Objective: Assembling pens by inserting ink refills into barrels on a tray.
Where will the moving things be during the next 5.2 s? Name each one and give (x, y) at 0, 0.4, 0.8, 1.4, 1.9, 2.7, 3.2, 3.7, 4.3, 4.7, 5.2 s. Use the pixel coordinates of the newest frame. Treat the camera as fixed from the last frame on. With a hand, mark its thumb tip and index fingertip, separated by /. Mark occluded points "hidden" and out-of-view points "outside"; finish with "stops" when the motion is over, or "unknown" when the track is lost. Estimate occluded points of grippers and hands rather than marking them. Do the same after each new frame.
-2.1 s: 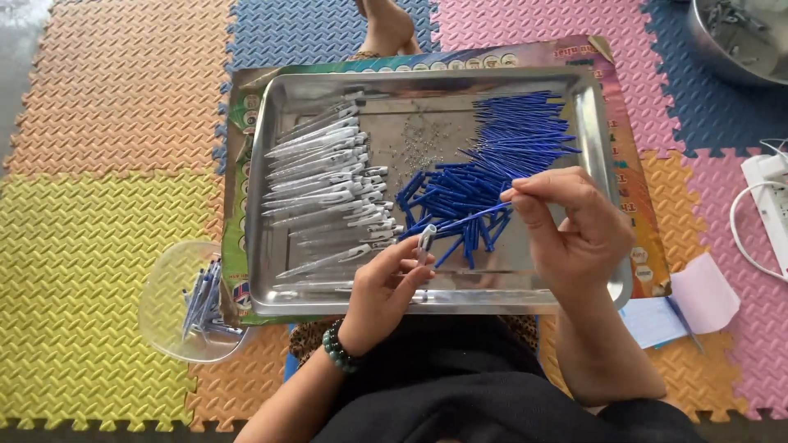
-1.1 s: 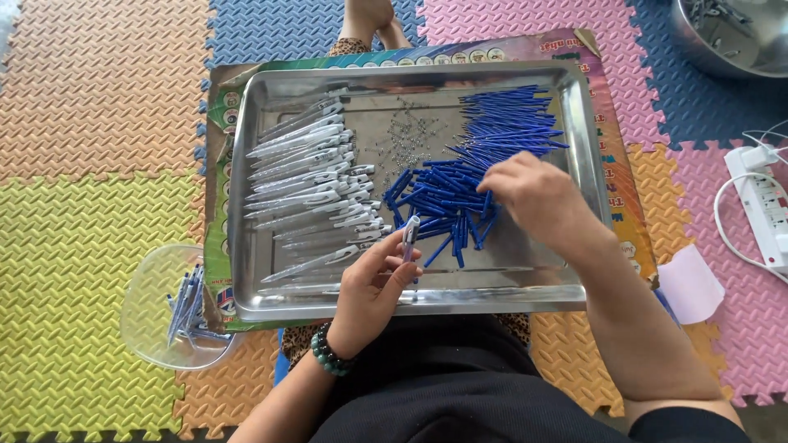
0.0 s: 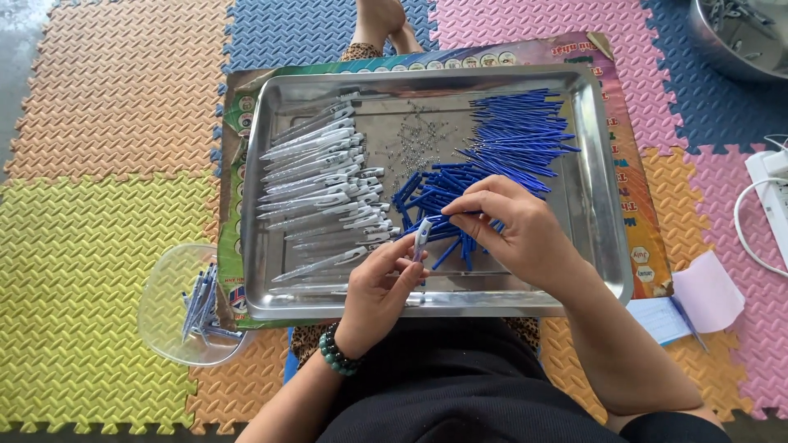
clear pen barrel with white clip: (421, 242) (425, 246) (423, 245) (426, 244) (421, 241) (422, 239) (405, 241) (146, 270) hidden hidden hidden
clear pen barrel with white clip: hidden hidden hidden hidden hidden hidden hidden (326, 267) (333, 259) (370, 239) (406, 244)
left hand: (420, 268)/(416, 229) (424, 271)/(420, 231) (423, 271)/(420, 232) (421, 268)/(421, 232) (419, 267)/(417, 232) (417, 264)/(416, 231) (403, 268)/(400, 232) (145, 292)/(141, 276) (323, 263)/(330, 253) (364, 252)/(368, 235) (397, 262)/(404, 243)
right hand: (456, 218)/(447, 211) (447, 209)/(442, 189) (444, 192)/(440, 186) (450, 197)/(446, 190) (440, 209)/(434, 209) (435, 212)/(433, 213) (438, 199)/(430, 190) (475, 149)/(475, 146) (460, 150)/(466, 148) (430, 189)/(427, 178) (416, 217)/(417, 206)

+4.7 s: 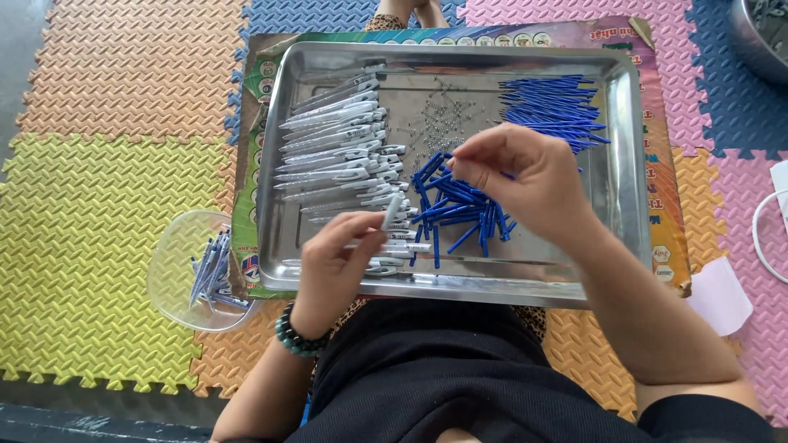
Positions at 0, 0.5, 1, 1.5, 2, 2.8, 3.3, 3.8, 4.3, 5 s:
clear pen barrel with white clip: (389, 218) (426, 225) (433, 229) (434, 226) (439, 224) (450, 231) (439, 223) (427, 224) (439, 236) (407, 228)
thin blue ink refill: hidden hidden hidden hidden (508, 189) (489, 179) (452, 198) (458, 177) (465, 156) (497, 124)
left hand: (383, 231)/(389, 214) (417, 243)/(425, 224) (430, 238)/(438, 218) (433, 238)/(439, 217) (439, 244)/(444, 219) (446, 250)/(454, 228) (434, 240)/(441, 215) (421, 230)/(426, 205) (438, 244)/(438, 206) (406, 208)/(420, 194)
right hand: (459, 170)/(457, 157) (444, 198)/(446, 186) (554, 153)/(556, 154) (554, 161)/(561, 160) (565, 175)/(563, 168) (516, 145)/(514, 139) (478, 162)/(484, 160) (458, 169)/(451, 129) (469, 138)/(476, 115) (536, 89)/(554, 72)

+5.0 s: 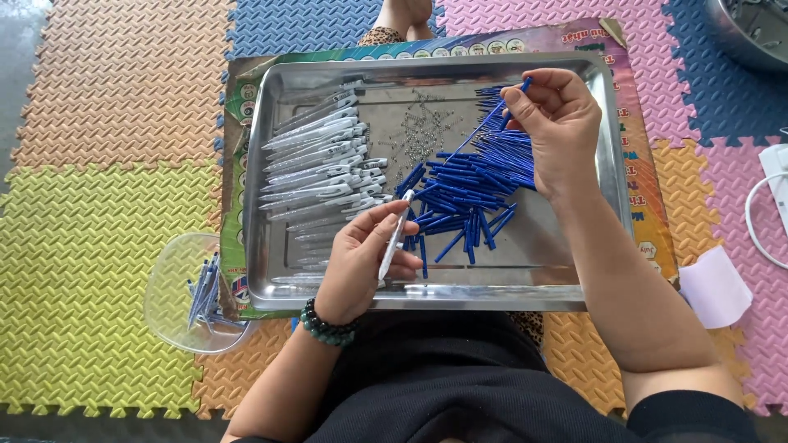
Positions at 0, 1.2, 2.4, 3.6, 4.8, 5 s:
clear pen barrel with white clip: (394, 237) (398, 228) (413, 232) (418, 236) stops
thin blue ink refill: (475, 132) (470, 87) hidden hidden hidden hidden
short blue pen plunger: hidden hidden hidden (440, 153) (429, 197) (428, 197)
left hand: (390, 219)/(405, 203) (402, 242)/(395, 205) (417, 248)/(408, 206) (421, 252)/(417, 212) stops
right hand: (511, 96)/(528, 79) (467, 91)/(453, 84) (440, 152)/(420, 150) (453, 143)/(422, 132) (432, 192)/(432, 177) (437, 190)/(430, 184)

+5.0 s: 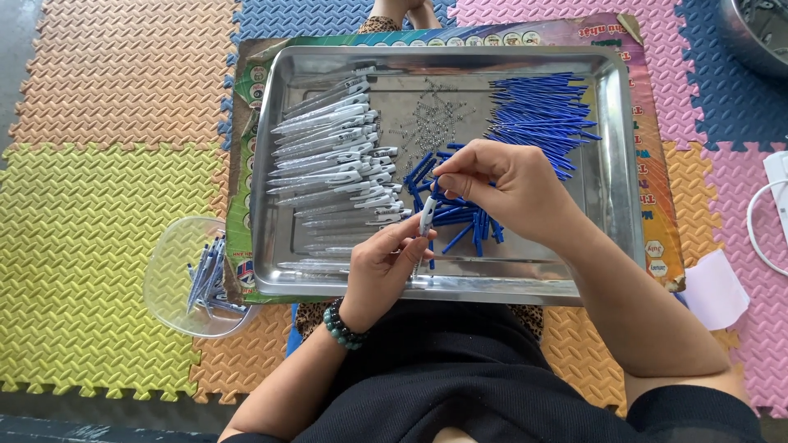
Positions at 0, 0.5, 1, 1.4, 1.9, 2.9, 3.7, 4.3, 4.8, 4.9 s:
clear pen barrel with white clip: (426, 223) (425, 226) (426, 229) (416, 224) (414, 218) (406, 214) (413, 216) (409, 208) (206, 189) (170, 219)
short blue pen plunger: (436, 190) (437, 189) (439, 193) (425, 182) (426, 189) (417, 182) (427, 186) (420, 175) (202, 167) (169, 199)
left hand: (423, 242)/(423, 208) (423, 241)/(426, 213) (422, 242)/(427, 215) (416, 237)/(418, 209) (399, 226)/(415, 207) (395, 219)/(418, 206) (402, 221)/(423, 208) (398, 213)/(423, 199) (208, 212)/(201, 195) (171, 235)/(165, 224)
right hand: (446, 182)/(439, 176) (444, 189)/(437, 187) (445, 189)/(438, 187) (448, 168)/(442, 164) (435, 191)/(430, 185) (428, 182)/(420, 178) (440, 168)/(436, 165) (437, 172)/(431, 167) (443, 168)/(446, 168) (436, 171)/(433, 168)

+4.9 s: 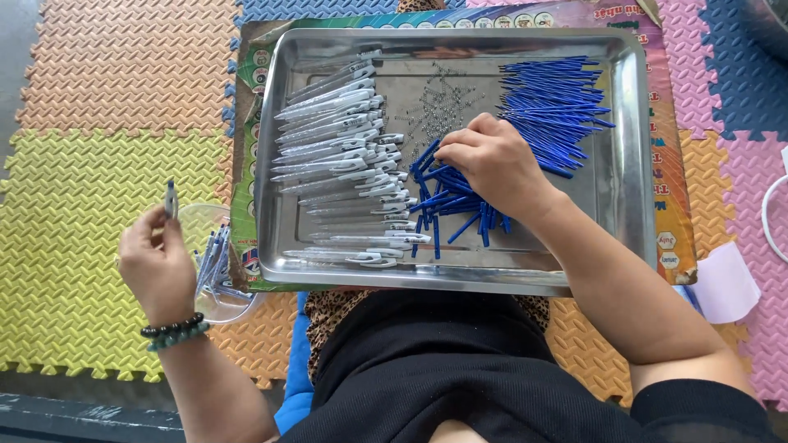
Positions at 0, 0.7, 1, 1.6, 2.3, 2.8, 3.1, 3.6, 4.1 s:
clear pen barrel with white clip: (369, 237) (388, 240) (416, 203) (427, 205) (435, 216) (422, 207) (421, 205) (433, 206) (414, 214)
thin blue ink refill: hidden hidden hidden hidden hidden (533, 134) (453, 166) (454, 172) hidden
left hand: (173, 220)/(167, 209) (398, 240)/(405, 229) (410, 217)/(417, 195) (418, 217)/(425, 192) (429, 228)/(430, 189) (419, 223)/(416, 181) (417, 223)/(420, 185) (424, 227)/(431, 190) (417, 225)/(393, 167)
right hand: (443, 159)/(440, 156) (454, 133)/(443, 122) (449, 166)/(456, 145) (448, 179)/(447, 175) (540, 147)/(542, 150) (499, 128)/(493, 126) (479, 151)/(471, 150) (471, 151)/(456, 157) (503, 157)/(508, 138)

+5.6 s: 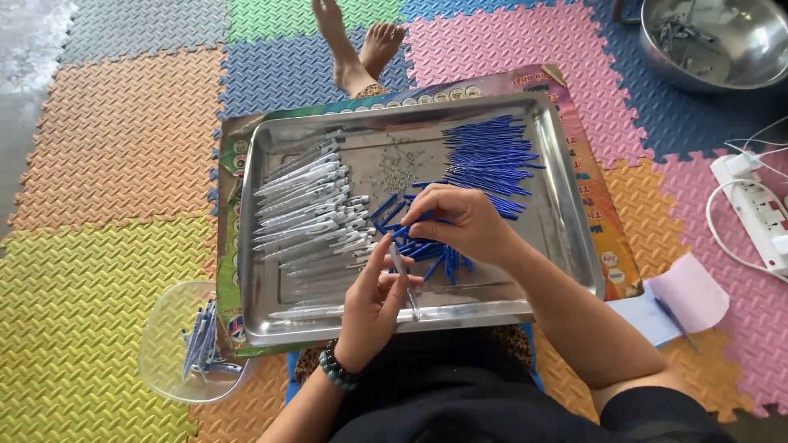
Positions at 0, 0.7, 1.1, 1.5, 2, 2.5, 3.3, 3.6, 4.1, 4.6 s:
clear pen barrel with white clip: (403, 273) (410, 264) (399, 255) (405, 257) (403, 258) (403, 265) stops
short blue pen plunger: (412, 225) (412, 223) (414, 214) (418, 219) (418, 216) (410, 231) (389, 235) (393, 224) (402, 219) (405, 218)
left hand: (409, 284)/(390, 237) (410, 280)/(410, 245) (395, 275)/(400, 243) (396, 274)/(404, 248) (397, 277)/(402, 248) (398, 277)/(406, 252) (400, 274)/(406, 248) (400, 273)/(406, 246) (398, 278)/(406, 249) (394, 278)/(403, 250)
right hand: (412, 234)/(408, 223) (415, 232)/(418, 206) (423, 201)/(421, 194) (426, 201)/(425, 196) (430, 198)/(424, 195) (416, 217)/(407, 211) (386, 226)/(383, 211) (397, 211)/(389, 203) (414, 204)/(395, 199) (416, 205)/(402, 197)

